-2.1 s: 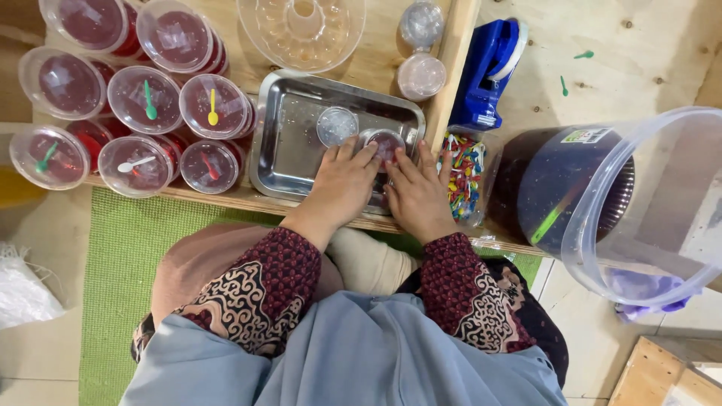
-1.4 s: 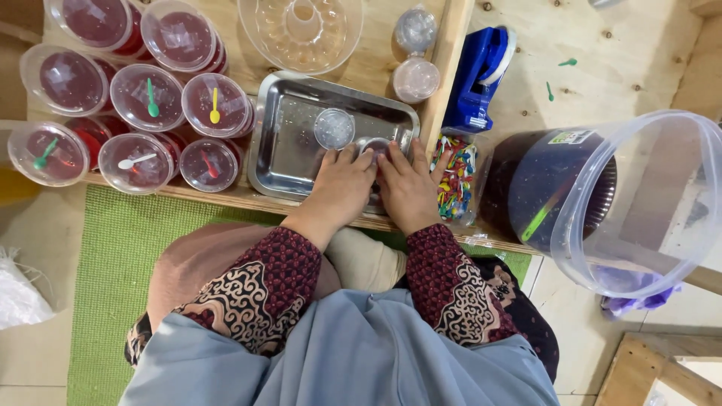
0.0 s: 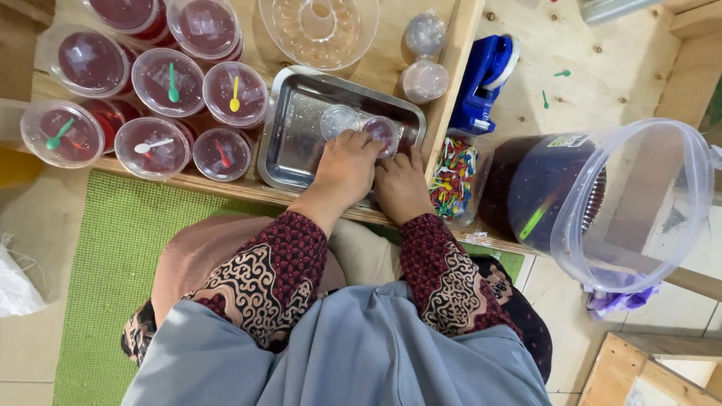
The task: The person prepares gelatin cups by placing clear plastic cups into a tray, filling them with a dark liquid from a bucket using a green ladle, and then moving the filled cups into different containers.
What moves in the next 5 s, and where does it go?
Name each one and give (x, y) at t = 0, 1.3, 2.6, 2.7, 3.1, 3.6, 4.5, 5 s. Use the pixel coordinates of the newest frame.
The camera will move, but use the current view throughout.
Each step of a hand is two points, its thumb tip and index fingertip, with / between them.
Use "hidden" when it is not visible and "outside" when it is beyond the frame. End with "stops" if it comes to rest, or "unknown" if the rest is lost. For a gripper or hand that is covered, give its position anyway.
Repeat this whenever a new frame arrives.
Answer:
left hand: (372, 157)/(381, 146) (407, 185)/(408, 176) stops
right hand: (379, 176)/(381, 174) (406, 189)/(410, 184) stops

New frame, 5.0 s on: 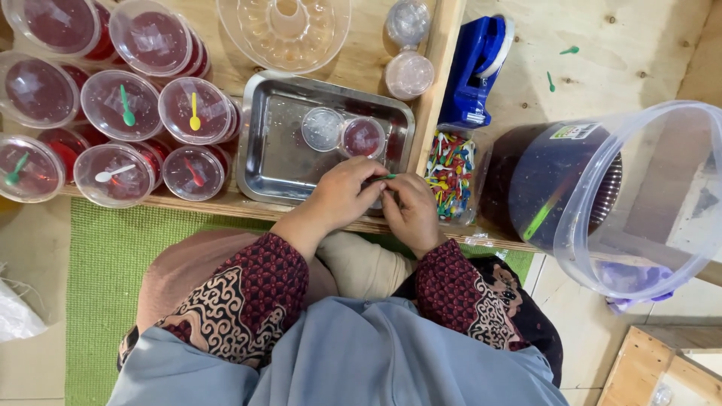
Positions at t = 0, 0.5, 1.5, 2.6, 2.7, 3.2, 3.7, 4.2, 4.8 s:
tiny green plastic spoon: (389, 176) (389, 177) (388, 176) (391, 176) (391, 175) (390, 177) (425, 172) (404, 168) (380, 180)
left hand: (381, 184)/(384, 175) (382, 185)/(383, 175) (382, 183)/(388, 172) (384, 186)/(389, 176) (382, 186)/(387, 176) (378, 185)/(384, 185) (362, 171)/(364, 147) (347, 156)/(348, 144) (375, 186)/(379, 176)
right hand: (383, 190)/(380, 183) (383, 191)/(380, 182) (381, 191)/(378, 182) (383, 191)/(381, 183) (384, 190)/(383, 182) (387, 185)/(393, 181) (419, 175)/(420, 169) (399, 178)/(406, 170) (383, 190)/(382, 183)

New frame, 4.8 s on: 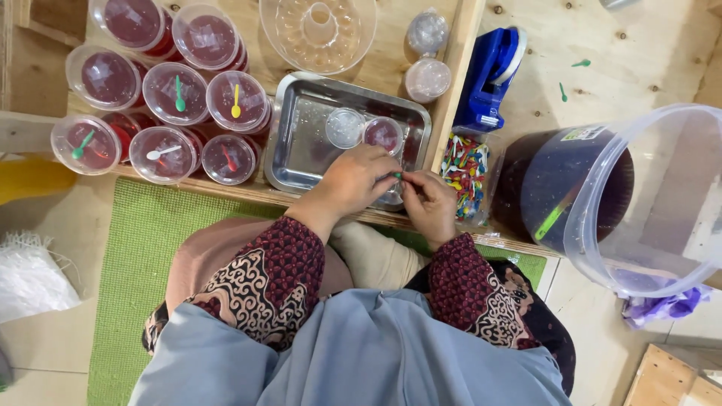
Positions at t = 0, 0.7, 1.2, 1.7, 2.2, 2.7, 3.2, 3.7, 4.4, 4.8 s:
tiny green plastic spoon: (398, 176) (390, 147) (385, 129) (384, 136) stops
left hand: (394, 178)/(397, 169) (360, 143)/(360, 133) (352, 138)/(353, 127) (343, 131)/(346, 120) (357, 143)/(359, 129) (397, 202)/(404, 189) (408, 243)/(412, 224) (399, 216)/(402, 197) (379, 166)/(381, 149) (378, 166)/(381, 147)
right hand: (400, 183)/(400, 175) (401, 158)/(400, 156) (389, 137)/(389, 141) (392, 150)/(392, 148) (437, 204)/(434, 197) (459, 214)/(461, 208) (460, 212)/(460, 207) (472, 193)/(473, 185) (507, 99)/(506, 101) (513, 111)/(509, 118)

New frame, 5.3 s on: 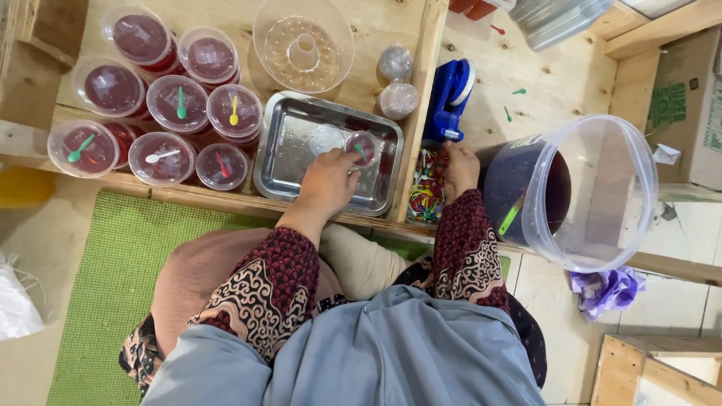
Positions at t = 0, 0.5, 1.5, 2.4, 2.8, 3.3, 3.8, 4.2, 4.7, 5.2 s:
small lidded cup of red gelatin: (362, 149) (360, 156) (364, 168) (364, 167) (362, 168) (366, 167) stops
left hand: (356, 173)/(358, 158) (348, 169)/(352, 146) (353, 167)/(353, 169) (351, 163)/(352, 172) (349, 166)/(353, 174) (351, 165)/(355, 168) (350, 165)/(355, 165) stops
right hand: (448, 142)/(446, 147) (450, 153)/(448, 154) (378, 172)/(375, 164) (375, 170)/(382, 164) (374, 170)/(381, 164) (373, 171)/(378, 165) (367, 177)/(361, 164) (369, 181)/(361, 165) stops

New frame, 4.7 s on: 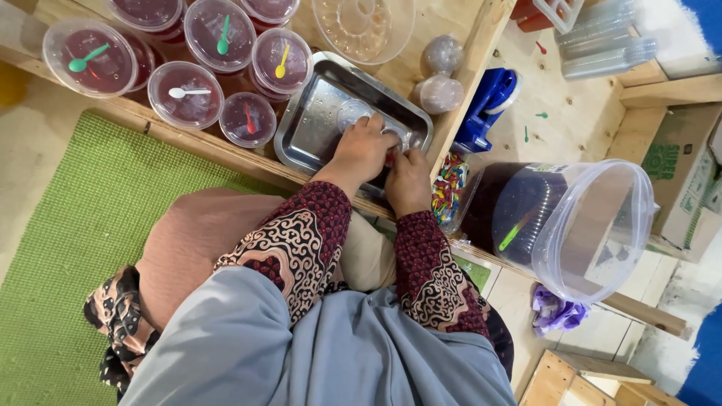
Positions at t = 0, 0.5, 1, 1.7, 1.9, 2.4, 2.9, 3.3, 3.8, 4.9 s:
left hand: (384, 145)/(394, 147) (386, 143)/(392, 146) (386, 144)/(394, 143) (384, 148)/(392, 131) stops

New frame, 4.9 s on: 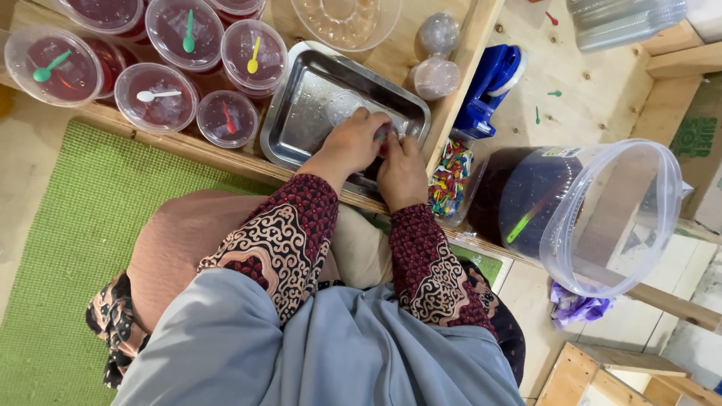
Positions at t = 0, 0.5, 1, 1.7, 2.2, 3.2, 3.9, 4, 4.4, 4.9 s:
small lidded cup of red gelatin: (386, 135) (386, 136) (394, 136) (403, 141) (392, 142) (255, 163) (235, 139) (238, 141) (228, 119) (276, 139)
tiny green plastic spoon: hidden (385, 137) (394, 136) (403, 141) (361, 147) (253, 162) (241, 140) (239, 136) (231, 122) (278, 138)
left hand: (378, 140)/(386, 121) (380, 145)/(386, 120) (378, 149)/(387, 117) (390, 158)/(399, 114) (384, 154)/(394, 123) (258, 172)/(237, 132) (247, 146)/(229, 118) (254, 149)/(235, 122) (271, 161)/(247, 134) (409, 230)/(414, 208)
right hand: (390, 156)/(389, 131) (427, 162)/(421, 144) (455, 200)/(454, 187) (442, 190)/(442, 181) (416, 186)/(417, 172) (300, 153)/(298, 135) (259, 113)/(255, 94) (261, 123)/(256, 103) (358, 194)/(355, 180) (432, 213)/(435, 206)

